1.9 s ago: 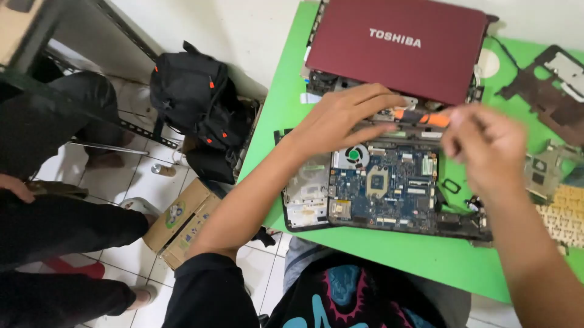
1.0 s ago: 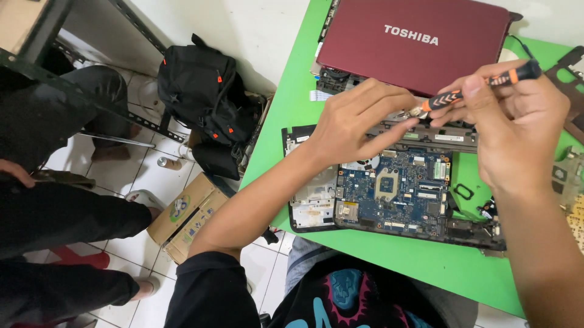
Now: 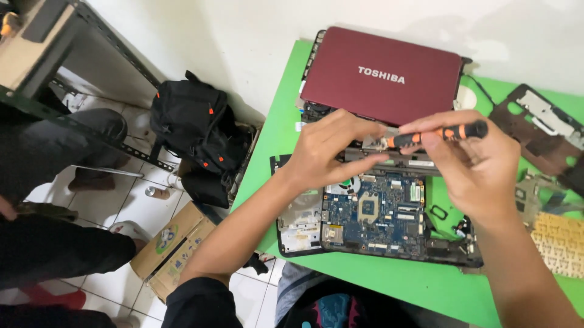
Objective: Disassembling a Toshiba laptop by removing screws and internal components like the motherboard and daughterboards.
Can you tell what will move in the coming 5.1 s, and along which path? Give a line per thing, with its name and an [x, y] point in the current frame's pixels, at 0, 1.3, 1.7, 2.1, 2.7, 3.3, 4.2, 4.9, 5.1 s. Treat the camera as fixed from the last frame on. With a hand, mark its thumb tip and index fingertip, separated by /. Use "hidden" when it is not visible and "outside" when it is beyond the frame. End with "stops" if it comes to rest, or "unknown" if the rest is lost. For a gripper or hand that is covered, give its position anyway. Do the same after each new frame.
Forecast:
orange and black screwdriver: [431, 137] [536, 152] [530, 158] [530, 157] outside [555, 127] [555, 127] [470, 135] [391, 168]
left hand: [383, 155]/[382, 133] [438, 157]/[445, 142] [439, 146]/[449, 138] [442, 138]/[452, 130] [442, 134]/[467, 87] [459, 143]/[461, 91] [450, 141]/[450, 101] [368, 134]/[374, 125] [354, 156]/[359, 148]
right hand: [423, 138]/[422, 126] [540, 146]/[534, 130] [510, 153]/[522, 136] [514, 153]/[530, 136] outside outside/[566, 118] outside/[567, 121] [489, 128]/[475, 124] [382, 177]/[381, 162]

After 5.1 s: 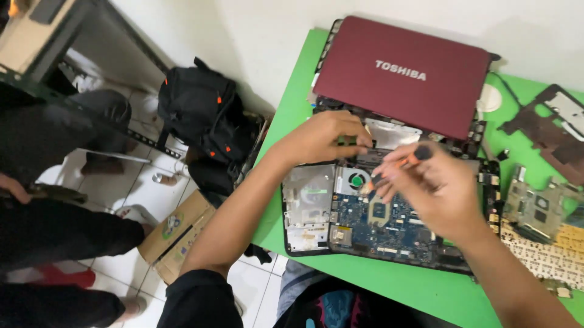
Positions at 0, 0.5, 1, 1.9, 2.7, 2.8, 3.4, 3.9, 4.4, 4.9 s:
orange and black screwdriver: [400, 166] [357, 179] [351, 180] [348, 183] [333, 185] [334, 181] [341, 182] [333, 179] [338, 179] [344, 182]
left hand: [361, 152]/[366, 145] [354, 170]/[357, 158] [354, 170]/[360, 159] [357, 170]/[362, 159] [354, 170]/[361, 159] [355, 165]/[360, 157] [355, 170]/[361, 159] [356, 166]/[360, 157] [355, 168]/[361, 158] [352, 170]/[359, 158]
right hand: [389, 175]/[389, 159] [347, 183]/[347, 172] [342, 182]/[340, 174] [338, 185]/[337, 172] [339, 192]/[340, 177] [340, 181]/[338, 171] [345, 183]/[351, 172] [336, 182]/[337, 171] [344, 183]/[350, 170] [344, 188]/[363, 181]

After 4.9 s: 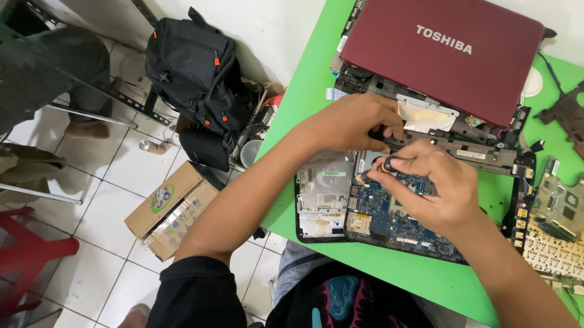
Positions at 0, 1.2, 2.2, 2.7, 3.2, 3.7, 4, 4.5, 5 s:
orange and black screwdriver: [379, 169] [374, 170] [374, 169] [372, 165] [370, 165] [395, 152] [422, 145] [535, 120] [521, 121]
left hand: [380, 152]/[392, 139] [377, 150]/[391, 139] [379, 151]/[392, 139] [374, 151]/[393, 141] [381, 151]/[386, 139] [377, 152]/[391, 140] [382, 151]/[394, 139] [428, 160]/[425, 159] [425, 141]/[446, 133]
right hand: [377, 176]/[405, 171] [369, 179]/[389, 169] [368, 175]/[395, 167] [371, 177]/[388, 162] [371, 171]/[375, 154] [398, 153]/[433, 139] [431, 142]/[480, 131] [561, 111]/outside [545, 110]/outside

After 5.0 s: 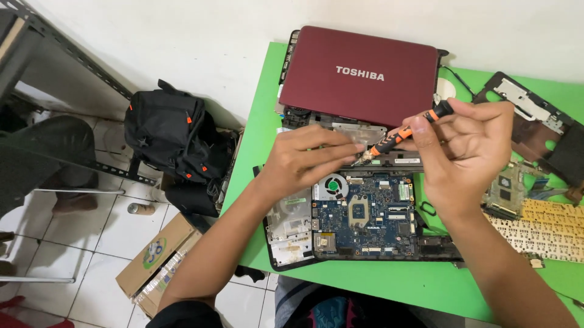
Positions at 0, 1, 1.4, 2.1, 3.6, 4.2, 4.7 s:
orange and black screwdriver: [406, 132] [407, 128] [408, 129] [415, 136] [452, 171] [453, 169] [437, 170]
left hand: [348, 158]/[359, 149] [347, 164]/[358, 163] [346, 161]/[357, 155] [358, 170]/[362, 160] [417, 180]/[429, 173] [412, 184]/[424, 167] [393, 176]/[406, 169]
right hand: [419, 122]/[459, 112] [418, 118]/[454, 104] [421, 117]/[457, 104] [432, 131]/[462, 108] [475, 165]/[496, 161] [480, 167]/[501, 164] [460, 177]/[452, 152]

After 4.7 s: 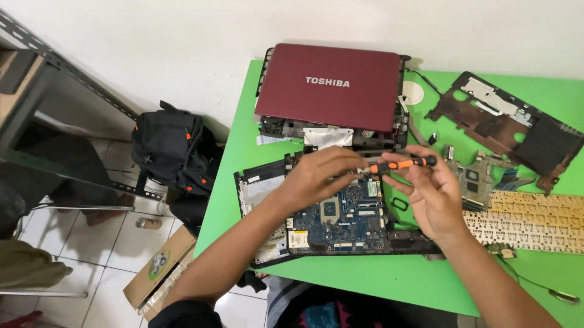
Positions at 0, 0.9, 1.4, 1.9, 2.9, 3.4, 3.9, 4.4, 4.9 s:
orange and black screwdriver: [397, 165] [406, 165] [406, 169] [404, 170] [399, 170] [399, 172] [401, 171] [412, 166] [410, 166]
left hand: [355, 174]/[363, 165] [358, 174]/[364, 168] [357, 178]/[362, 169] [356, 175]/[360, 166] [353, 176]/[355, 167] [354, 175]/[356, 167] [356, 177]/[357, 169] [355, 172]/[355, 163] [356, 173]/[353, 154]
right hand: [416, 169]/[410, 147] [428, 166]/[415, 158] [432, 167]/[417, 164] [419, 169]/[411, 161] [410, 176]/[410, 165] [414, 170]/[407, 166] [415, 170]/[409, 166] [431, 163]/[420, 160] [431, 163]/[419, 161]

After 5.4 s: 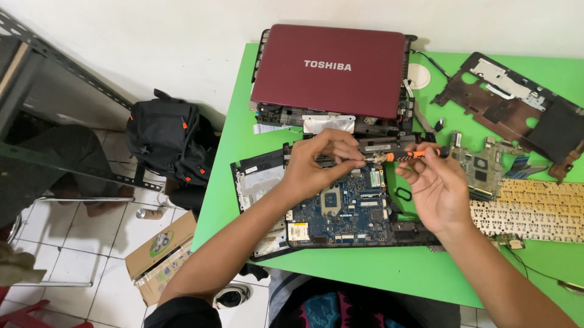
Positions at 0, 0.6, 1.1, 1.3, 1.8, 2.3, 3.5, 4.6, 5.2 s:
orange and black screwdriver: [412, 155] [399, 151] [299, 172] [287, 165] [293, 173] [293, 174] [339, 130] [389, 147] [391, 148]
left hand: [360, 161]/[357, 141] [353, 166]/[350, 133] [316, 143]/[316, 136] [314, 146]/[314, 139] [314, 147]/[305, 145] [313, 147]/[303, 145] [303, 130]/[305, 139] [351, 161]/[355, 157] [342, 145]/[353, 147]
right hand: [435, 151]/[422, 147] [418, 150]/[405, 146] [292, 173]/[292, 168] [276, 166]/[275, 164] [288, 168]/[289, 167] [289, 169]/[289, 168] [344, 115]/[346, 118] [406, 140]/[392, 142] [408, 143]/[394, 143]

